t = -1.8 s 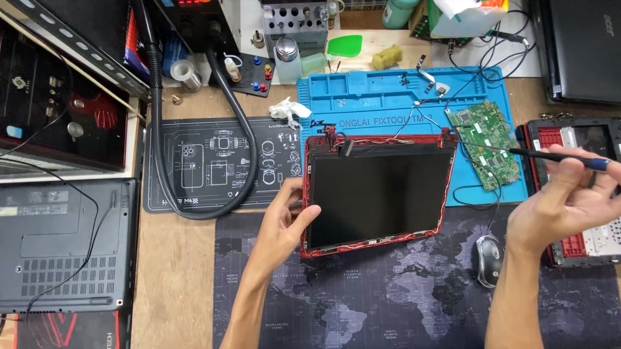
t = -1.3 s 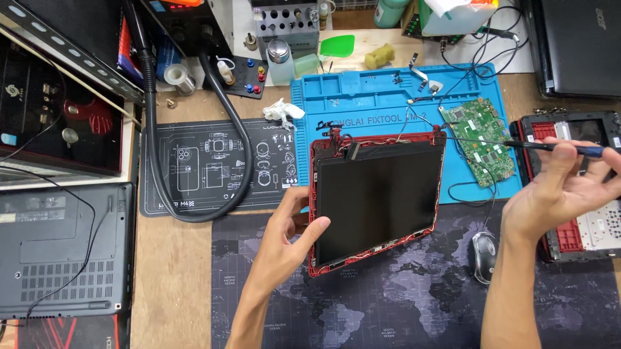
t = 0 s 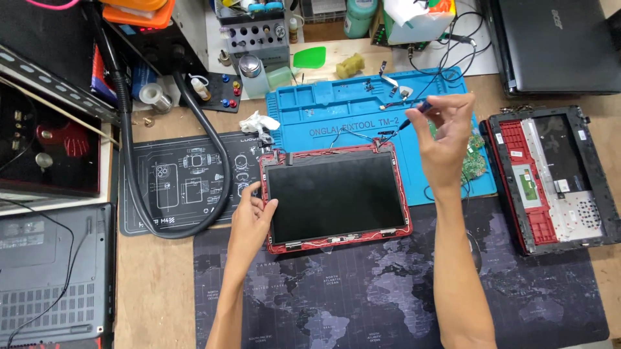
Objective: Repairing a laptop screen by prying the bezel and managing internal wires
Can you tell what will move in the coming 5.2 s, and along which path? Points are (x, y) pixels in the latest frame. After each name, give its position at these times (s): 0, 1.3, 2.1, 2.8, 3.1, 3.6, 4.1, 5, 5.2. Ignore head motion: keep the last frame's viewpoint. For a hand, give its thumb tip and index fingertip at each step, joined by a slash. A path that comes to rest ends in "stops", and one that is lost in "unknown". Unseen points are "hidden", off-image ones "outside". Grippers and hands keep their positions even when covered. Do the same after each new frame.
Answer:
black screwdriver with blue cap: (408, 122) (419, 117) (438, 109) (436, 109) (437, 109) (435, 108) (384, 119) (248, 155) (243, 151)
left hand: (274, 202)/(259, 186) (364, 125)/(364, 124) (347, 93)/(351, 86) (342, 94)/(344, 92) (325, 92)/(335, 88) (325, 97)/(339, 88) (242, 149)/(254, 143) (253, 182)/(250, 165) (252, 182)/(251, 167)
right hand: (411, 107)/(433, 100) (446, 109)/(467, 108) (470, 101)/(498, 98) (467, 101)/(495, 96) (466, 101)/(494, 96) (463, 101)/(494, 95) (402, 109)/(439, 98) (254, 157)/(257, 142) (239, 156)/(247, 145)

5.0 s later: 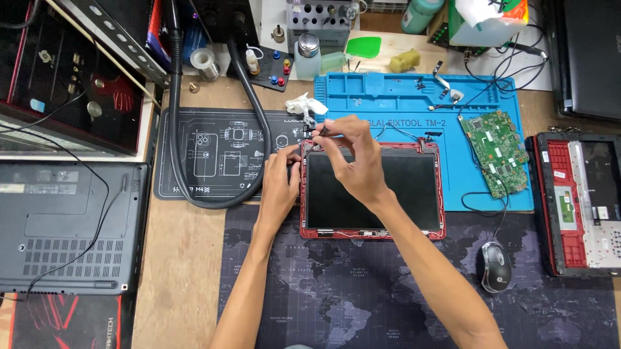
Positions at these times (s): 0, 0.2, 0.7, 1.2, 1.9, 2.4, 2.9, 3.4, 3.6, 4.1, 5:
black screwdriver with blue cap: (315, 136) (314, 131) (304, 125) (298, 131) (308, 133) (366, 139) (376, 148) (420, 144) (447, 148) stops
left hand: (298, 165)/(300, 148) (298, 165)/(300, 149) (297, 164)/(299, 151) (299, 164)/(299, 155) (298, 164)/(298, 155) (303, 164)/(298, 154) (328, 169)/(323, 158) (361, 150)/(360, 151) (383, 115)/(379, 120) (387, 89)/(387, 88) (378, 92)/(388, 91)
right hand: (320, 139)/(329, 124) (306, 136)/(321, 125) (304, 132)/(308, 118) (296, 138)/(300, 128) (303, 141)/(311, 119) (392, 129)/(407, 125) (407, 134)/(419, 135) (465, 138)/(478, 145) (475, 142)/(489, 147) (476, 140)/(490, 142) (479, 140)/(492, 143)

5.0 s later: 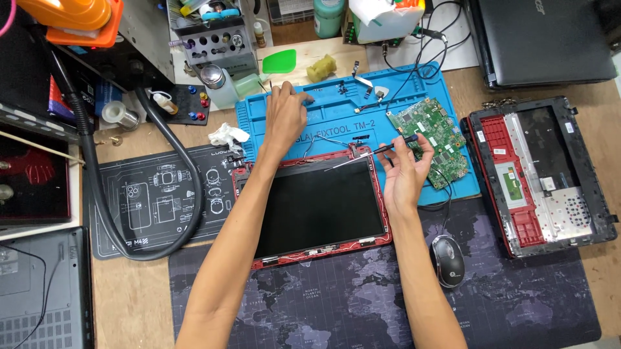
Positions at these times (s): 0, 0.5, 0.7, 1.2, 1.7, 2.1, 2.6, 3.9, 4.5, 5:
black screwdriver with blue cap: (377, 151) (418, 138) (414, 133) (395, 128) (396, 127) (385, 131) (381, 130) (383, 130) (405, 119) (401, 120)
left hand: (299, 106)/(309, 102) (325, 156)/(331, 143) (349, 183)/(353, 162) (350, 182)/(352, 159) (349, 182)/(352, 159) (349, 182)/(351, 159) (349, 182)/(350, 160) (359, 186)/(355, 156) (338, 169)/(333, 152) (332, 155)/(335, 151)
right hand: (400, 137)/(417, 136) (444, 131)/(481, 131) (427, 127)/(455, 116) (399, 122)/(415, 109) (406, 118)/(422, 103) (387, 118)/(410, 114) (388, 117)/(395, 111) (390, 118)/(405, 105) (433, 100)/(468, 92) (430, 103)/(461, 95)

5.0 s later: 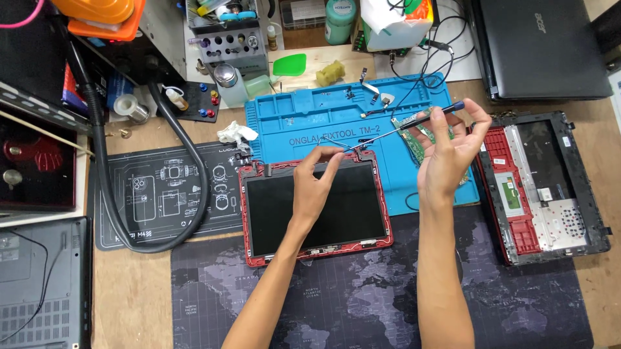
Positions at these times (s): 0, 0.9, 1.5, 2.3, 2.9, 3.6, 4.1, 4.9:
black screwdriver with blue cap: (409, 125) (446, 120) (445, 120) (449, 119) (343, 160) (192, 74) hidden hidden
left hand: (342, 155)/(344, 152) (325, 94)/(331, 97) (314, 110)/(331, 93) (304, 128)/(331, 101) (234, 175)/(247, 168) (228, 173)/(237, 163) stops
right hand: (438, 110)/(468, 103) (478, 106)/(512, 102) (477, 107)/(507, 104) (481, 106)/(511, 103) (345, 137)/(357, 116) (199, 83)/(196, 82) (204, 66)/(190, 62) (230, 49)/(228, 48)

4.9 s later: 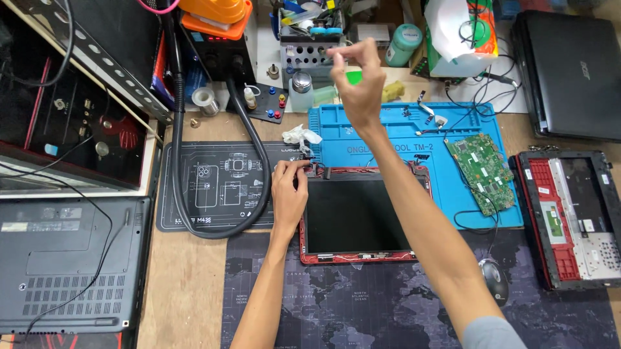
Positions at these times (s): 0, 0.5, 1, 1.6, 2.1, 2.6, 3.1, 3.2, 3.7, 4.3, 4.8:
red laptop screen assembly: (367, 214) (368, 216) (371, 216) (366, 246) stops
metal tweezers: (330, 52) (431, 187) (444, 196) (390, 168) (407, 187) (422, 180) (394, 202) (393, 204) (401, 198) (412, 202) (428, 200)
metal screen hinge bracket: (417, 163) (417, 163) (417, 163) (417, 163) (417, 163) (348, 169) (359, 187) (359, 189) (367, 189) (380, 188) (390, 183)
left hand: (299, 170)/(309, 163) (299, 171)/(309, 163) (315, 197)/(311, 173) (329, 293)/(325, 280) (333, 252)/(334, 253) (351, 166)/(347, 166) (359, 182)/(362, 178) (359, 183)/(361, 179) (367, 186)/(374, 182) (374, 191)/(382, 188) (379, 188)/(390, 183)
right hand: (338, 56)/(337, 56) (412, 191)/(421, 182) (427, 194)/(433, 189) (376, 173)/(375, 168) (405, 175)/(413, 141) (412, 174)/(403, 173) (375, 195)/(371, 191) (374, 197)/(371, 195) (380, 192)/(378, 193) (385, 191)/(385, 193) (392, 188)/(402, 177)

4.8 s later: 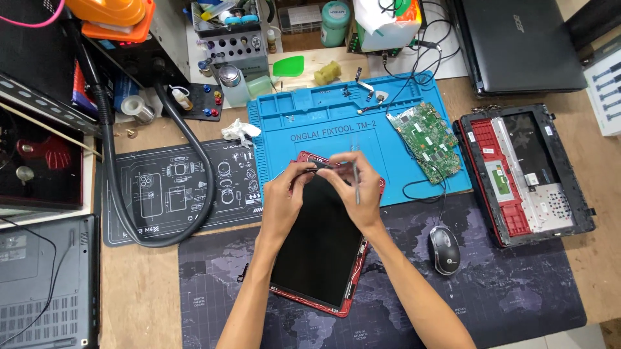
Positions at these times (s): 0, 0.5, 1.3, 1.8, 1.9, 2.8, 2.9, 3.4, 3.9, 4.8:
metal tweezers: (356, 177) (383, 108) (334, 150) (325, 153) (324, 154) (332, 150) stops
metal screen hinge bracket: (321, 166) (368, 105) (365, 96) stops
left hand: (307, 172)/(317, 166) (305, 178)/(303, 165) (283, 171)/(280, 170) (284, 164)/(284, 164) (283, 162)/(284, 164) (285, 163)/(287, 163) (284, 163)/(286, 163) (284, 163)/(286, 163) (285, 165)/(287, 164) (286, 168)/(290, 166)
right hand: (319, 170)/(329, 159) (364, 103)/(366, 104) (317, 155)/(313, 148) (311, 158)/(312, 151) (311, 159)/(311, 152) (319, 155)/(319, 150) stops

